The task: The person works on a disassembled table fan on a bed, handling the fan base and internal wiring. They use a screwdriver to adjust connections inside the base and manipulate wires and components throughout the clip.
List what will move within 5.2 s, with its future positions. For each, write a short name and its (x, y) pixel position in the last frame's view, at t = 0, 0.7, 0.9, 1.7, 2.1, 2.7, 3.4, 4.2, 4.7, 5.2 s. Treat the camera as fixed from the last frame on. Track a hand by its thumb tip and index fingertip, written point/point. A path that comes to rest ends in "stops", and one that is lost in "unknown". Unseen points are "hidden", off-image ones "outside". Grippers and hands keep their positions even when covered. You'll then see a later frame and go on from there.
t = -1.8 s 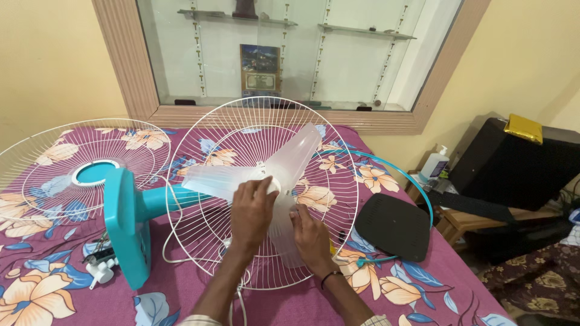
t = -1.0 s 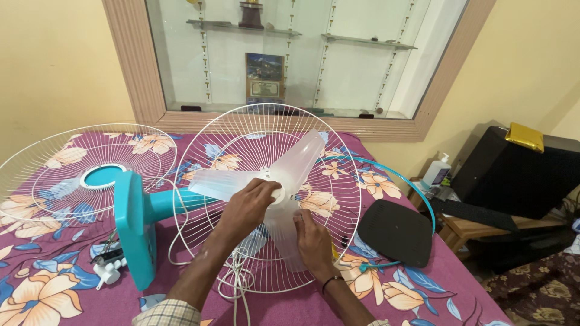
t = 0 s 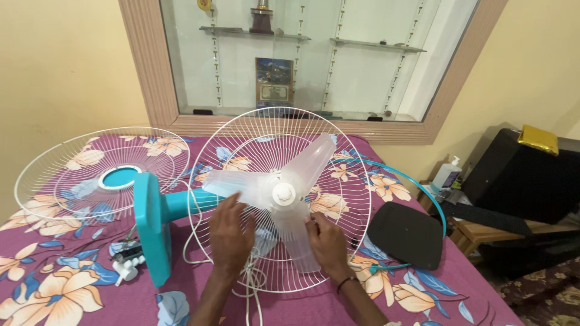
teal table fan with rear grille and blades: (249, 203) (244, 202) (244, 201) (248, 199) (248, 200) (245, 203) (248, 204) (246, 190) (255, 179) (257, 188)
left hand: (254, 215)/(244, 205) (200, 215)/(188, 210) (197, 216)/(190, 210) (196, 216)/(197, 214) (180, 220)/(189, 219) (190, 209)/(203, 204) (185, 208)/(196, 202) (211, 210)/(216, 207) (233, 211)/(239, 213) (280, 242)/(253, 222)
right hand: (308, 218)/(309, 221) (350, 209)/(365, 204) (356, 209)/(355, 210) (347, 218)/(344, 218) (361, 208)/(344, 215) (353, 214)/(347, 220) (334, 259)/(328, 254) (354, 201)/(342, 203) (352, 190)/(343, 191) (356, 198)/(340, 200)

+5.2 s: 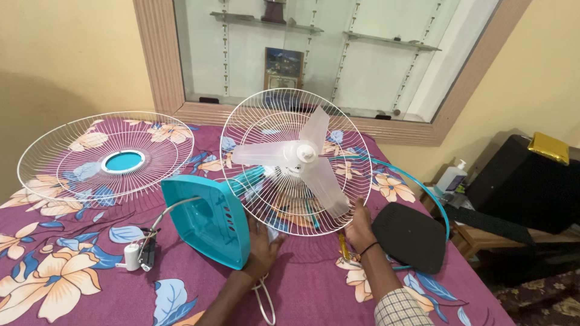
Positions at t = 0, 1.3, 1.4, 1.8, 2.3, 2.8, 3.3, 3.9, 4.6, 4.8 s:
teal table fan with rear grille and blades: (263, 181) (261, 181) (261, 180) (259, 174) (263, 172) (268, 174) (288, 170) (280, 168) stops
left hand: (284, 236)/(258, 216) (174, 182)/(161, 179) (177, 184)/(168, 185) (183, 191)/(174, 188) (204, 208)/(191, 201) (213, 216)/(201, 206) (253, 220)/(245, 216) (233, 204)/(238, 212) (254, 224)/(260, 210) (254, 231)/(258, 224)
right hand: (361, 196)/(345, 197) (353, 219)/(353, 214) (350, 217)/(352, 214) (349, 193)/(341, 195) (345, 162)/(344, 161) (284, 216)/(299, 196) (326, 188)/(328, 183) (334, 183)/(337, 183) (320, 207)/(315, 208) (319, 204)/(313, 206)

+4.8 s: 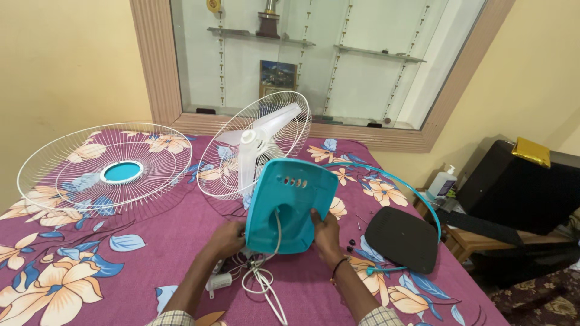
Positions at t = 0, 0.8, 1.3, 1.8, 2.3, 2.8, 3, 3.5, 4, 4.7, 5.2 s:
teal table fan with rear grille and blades: (274, 172) (279, 163) (285, 168) (281, 174) (274, 167) (269, 169) stops
white power cord: (257, 279) (257, 279) (268, 272) (270, 270) (268, 267) (265, 268) (265, 267) (274, 263) (277, 261) (266, 273) (269, 279)
left hand: (250, 238)/(254, 230) (268, 218)/(272, 209) (252, 219)/(256, 222) (255, 214)/(255, 215) (254, 209)/(246, 212) (231, 198)/(231, 205) (232, 188)/(237, 190) (257, 159)/(262, 160) (287, 173)/(289, 165) (292, 196)/(288, 195) (255, 208)/(240, 194)
right hand: (313, 210)/(308, 212) (321, 187)/(317, 184) (329, 198)/(324, 196) (325, 206)/(323, 207) (312, 199)/(311, 196) (305, 206)/(304, 203) (301, 212)/(302, 205) (300, 221)/(304, 209) (298, 219)/(306, 205) (316, 215)/(313, 215) (315, 222)/(306, 238)

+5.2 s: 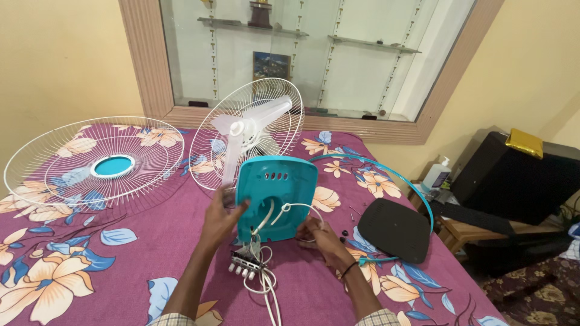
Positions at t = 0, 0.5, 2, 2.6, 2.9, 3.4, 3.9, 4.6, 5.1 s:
teal table fan with rear grille and blades: (262, 165) (261, 163) (258, 152) (256, 156) (257, 160) (262, 165) stops
black push-button switch block: (246, 264) (246, 264) (246, 264) (249, 267) (250, 263) (272, 222) (274, 201) (244, 186) (275, 186)
left hand: (248, 202)/(233, 189) (247, 212)/(248, 209) (245, 197)/(241, 188) (245, 208)/(241, 197) (243, 216)/(241, 203) (251, 219)/(244, 206) (250, 209)/(250, 201) (230, 192)/(231, 184) (263, 186)/(265, 176)
right hand: (309, 216)/(301, 231) (293, 243)/(295, 241) (294, 216)/(308, 200) (263, 264)/(241, 257) (263, 265)/(252, 255) (274, 233)/(272, 225) (273, 211)/(269, 207) (279, 234)/(275, 230) (294, 223)/(292, 218)

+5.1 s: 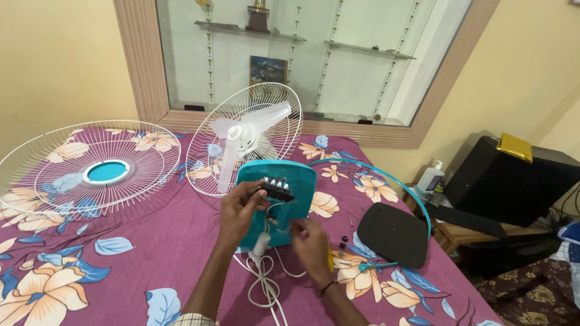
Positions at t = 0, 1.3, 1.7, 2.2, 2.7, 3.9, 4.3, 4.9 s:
left hand: (263, 191)/(264, 181) (249, 173)/(239, 161) (247, 178)/(245, 163) (246, 188)/(251, 160) (268, 191)/(247, 163) (262, 188)/(242, 166) (263, 187)/(241, 166) (260, 191)/(240, 164)
right hand: (294, 227)/(292, 223) (298, 193)/(294, 191) (297, 194)/(293, 191) (295, 195)/(291, 191) (292, 193)/(288, 190) (292, 189)/(291, 184) (293, 195)/(291, 185) (289, 201)/(286, 181)

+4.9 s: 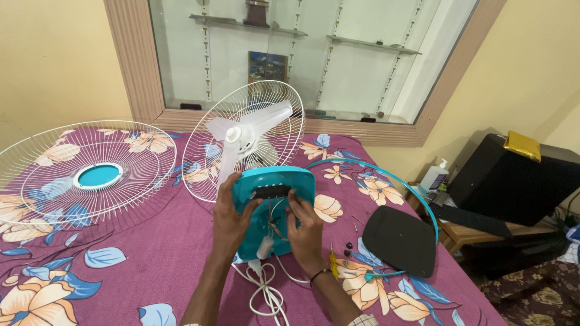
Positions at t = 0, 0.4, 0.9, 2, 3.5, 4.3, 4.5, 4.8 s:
left hand: (261, 200)/(238, 172) (268, 201)/(238, 173) (268, 196)/(237, 174) (262, 198)/(229, 170) (271, 194)/(222, 168) (268, 193)/(220, 173) (268, 194)/(218, 174) (267, 196)/(215, 173)
right hand: (292, 211)/(289, 189) (291, 211)/(288, 191) (303, 206)/(301, 191) (299, 213)/(301, 196) (287, 220)/(285, 193) (327, 222)/(324, 206) (334, 233)/(332, 223) (353, 251)/(350, 242)

